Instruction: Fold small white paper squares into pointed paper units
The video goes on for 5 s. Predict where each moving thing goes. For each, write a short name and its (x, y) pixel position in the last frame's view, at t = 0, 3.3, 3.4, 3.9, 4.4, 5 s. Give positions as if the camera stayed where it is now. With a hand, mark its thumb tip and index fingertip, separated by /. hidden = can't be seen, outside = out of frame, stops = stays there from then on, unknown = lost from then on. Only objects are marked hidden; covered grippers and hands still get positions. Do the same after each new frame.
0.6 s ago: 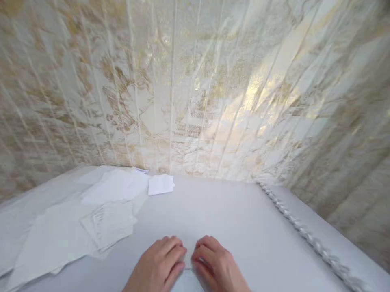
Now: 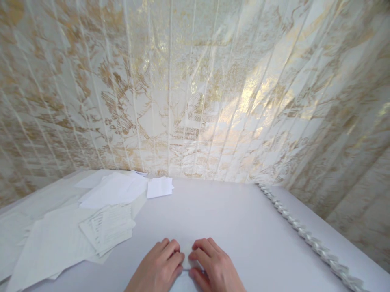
small white folded paper: (186, 261) (198, 272) (199, 273) (199, 274) (197, 271) (191, 253)
right hand: (197, 269)/(189, 265) (191, 265)/(182, 260) (191, 269)/(181, 259) (191, 272)/(186, 263) (196, 261)/(187, 245) (192, 253)/(197, 260)

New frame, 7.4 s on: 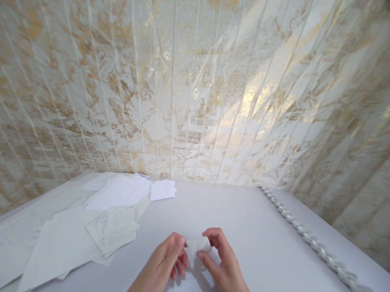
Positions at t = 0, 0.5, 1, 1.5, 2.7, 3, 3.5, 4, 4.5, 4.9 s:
small white folded paper: (197, 248) (195, 263) (193, 269) (191, 261) (189, 266) (189, 268) (188, 263) stops
left hand: (188, 237)/(190, 255) (194, 252)/(192, 252) (191, 259)/(190, 262) (190, 250)/(179, 265) (172, 269)/(184, 262) (179, 268)/(184, 269) (176, 256)/(179, 264) (183, 258)/(181, 261) (184, 261)/(183, 264) (183, 256)/(183, 261)
right hand: (199, 254)/(202, 242) (210, 246)/(201, 253) (195, 257)/(195, 257) (195, 254)/(197, 269) (214, 268)/(187, 261) (196, 275)/(187, 264) (196, 252)/(195, 260) (193, 254)/(195, 256) (194, 262)/(191, 265) (194, 253)/(196, 258)

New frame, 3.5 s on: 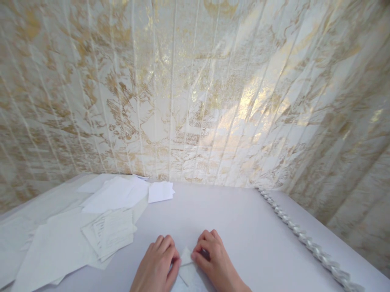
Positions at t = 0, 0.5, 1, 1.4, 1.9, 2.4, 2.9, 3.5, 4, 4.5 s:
left hand: (174, 258)/(177, 267) (181, 260)/(179, 264) (182, 263)/(181, 267) (181, 258)/(181, 264) (175, 261)/(182, 255) (174, 264)/(189, 251) (176, 272)/(184, 258) (179, 266)/(177, 271) (175, 263)/(177, 270) (170, 268)/(185, 256)
right hand: (194, 254)/(194, 262) (191, 256)/(193, 258) (192, 265)/(190, 267) (192, 255)/(194, 260) (197, 253)/(195, 253) (202, 252)/(194, 254) (196, 269)/(192, 271) (195, 261)/(198, 268) (193, 256)/(196, 261) (193, 259)/(194, 255)

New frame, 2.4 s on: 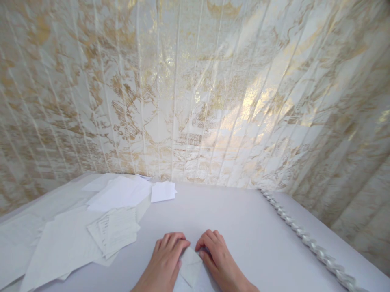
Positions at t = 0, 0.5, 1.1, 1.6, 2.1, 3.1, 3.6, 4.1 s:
small white folded paper: (190, 265) (190, 264) (189, 262) (187, 260) (186, 262) (186, 253) (189, 253) (188, 257)
left hand: (176, 263)/(191, 250) (178, 271)/(186, 257) (181, 266)/(179, 270) (177, 262)/(179, 269) (172, 267)/(187, 256) (182, 266)/(185, 252) (188, 254)/(191, 251) (190, 255)/(193, 258)
right hand: (204, 253)/(196, 254) (198, 269)/(194, 271) (197, 260)/(200, 268) (195, 256)/(198, 261) (194, 259)/(195, 255) (195, 262)/(187, 256) (187, 265)/(185, 258) (186, 268)/(187, 253)

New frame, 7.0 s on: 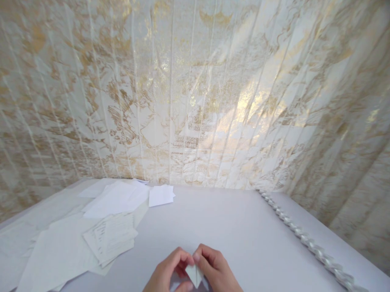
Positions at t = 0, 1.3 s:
small white folded paper: (195, 274) (187, 263)
left hand: (183, 284)/(190, 266) (188, 257)/(178, 271)

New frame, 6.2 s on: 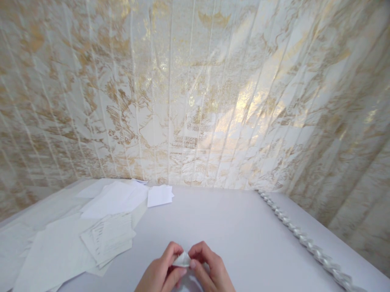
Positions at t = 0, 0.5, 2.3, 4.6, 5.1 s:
small white folded paper: (183, 260) (186, 272) (191, 261) (186, 269) (187, 275)
right hand: (187, 262)/(189, 261) (189, 266)/(186, 269) (193, 262)/(192, 264) (201, 270)/(189, 252) (203, 280)/(188, 260)

